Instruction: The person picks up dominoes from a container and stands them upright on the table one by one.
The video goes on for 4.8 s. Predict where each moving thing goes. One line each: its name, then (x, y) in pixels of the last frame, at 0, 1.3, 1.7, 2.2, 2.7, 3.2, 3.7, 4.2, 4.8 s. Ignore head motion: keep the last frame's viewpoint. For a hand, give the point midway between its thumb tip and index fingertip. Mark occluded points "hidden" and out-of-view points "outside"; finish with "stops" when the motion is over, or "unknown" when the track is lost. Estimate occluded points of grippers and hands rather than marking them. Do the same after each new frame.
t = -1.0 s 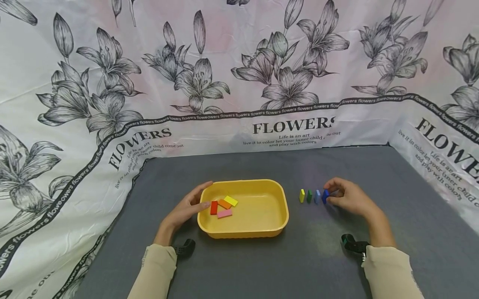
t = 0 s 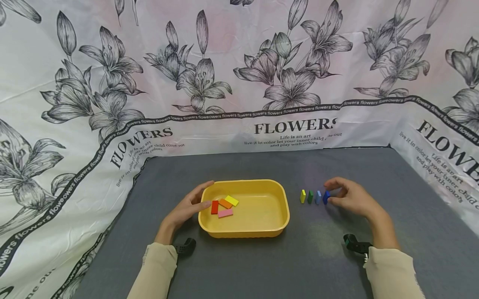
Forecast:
right hand: (328, 193) (303, 184) (279, 186) (247, 203) (232, 213) (225, 213) (226, 214) stops

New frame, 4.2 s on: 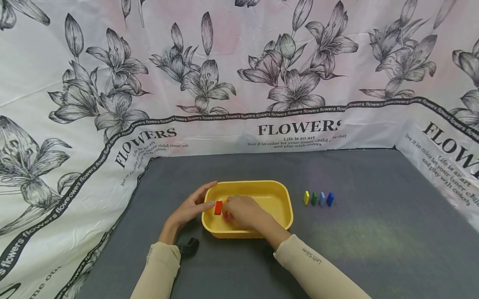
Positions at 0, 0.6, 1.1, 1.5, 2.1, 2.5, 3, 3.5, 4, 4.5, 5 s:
pink domino: (229, 215) (228, 215) (231, 214) (239, 203) (281, 179) (311, 177) (341, 180) (340, 194) (338, 198) stops
right hand: (230, 218) (229, 218) (230, 217) (239, 203) (283, 181) (312, 177) (340, 180) (342, 192) (340, 197) stops

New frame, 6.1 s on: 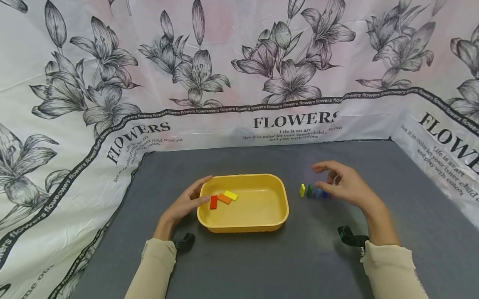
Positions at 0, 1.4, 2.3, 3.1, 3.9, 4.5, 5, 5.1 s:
yellow domino: (231, 195) (231, 195) (230, 195) hidden (238, 193) (260, 177) (297, 169) (306, 167)
right hand: (315, 177) (238, 196) (234, 195) (234, 199) (240, 193) (262, 178) (299, 166) (306, 164)

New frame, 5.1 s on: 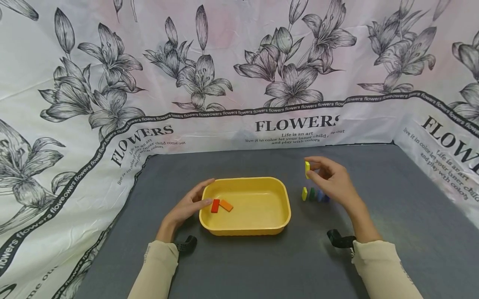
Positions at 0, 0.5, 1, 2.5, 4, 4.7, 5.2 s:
yellow domino: (308, 169) (341, 169) (352, 182) (350, 195) stops
right hand: (308, 167) (342, 166) (353, 179) (351, 193) (333, 177) (277, 191) (253, 195)

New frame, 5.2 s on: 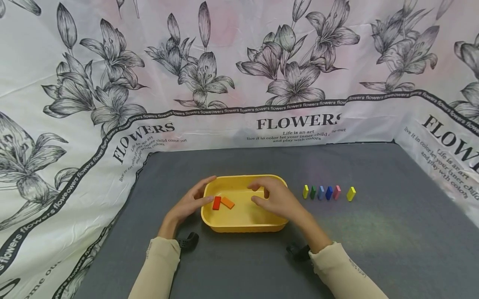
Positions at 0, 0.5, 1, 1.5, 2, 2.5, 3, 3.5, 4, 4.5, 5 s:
orange domino: (228, 203) (228, 203) (228, 203) (225, 200) (224, 200) (227, 199) (230, 198) (245, 188) (262, 179) (298, 169) (327, 168)
right hand: (254, 193) (240, 197) (230, 200) (230, 201) (230, 203) (231, 203) (232, 197) (247, 187) (265, 180) (299, 169) (327, 166)

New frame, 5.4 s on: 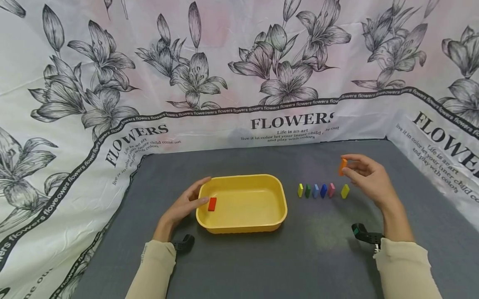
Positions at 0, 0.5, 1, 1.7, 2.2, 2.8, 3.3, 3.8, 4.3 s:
orange domino: (343, 167) (357, 177) (354, 189) stops
right hand: (343, 164) (358, 176) (355, 187) (353, 189) (355, 189) (364, 169) (329, 162) (274, 178) (245, 191)

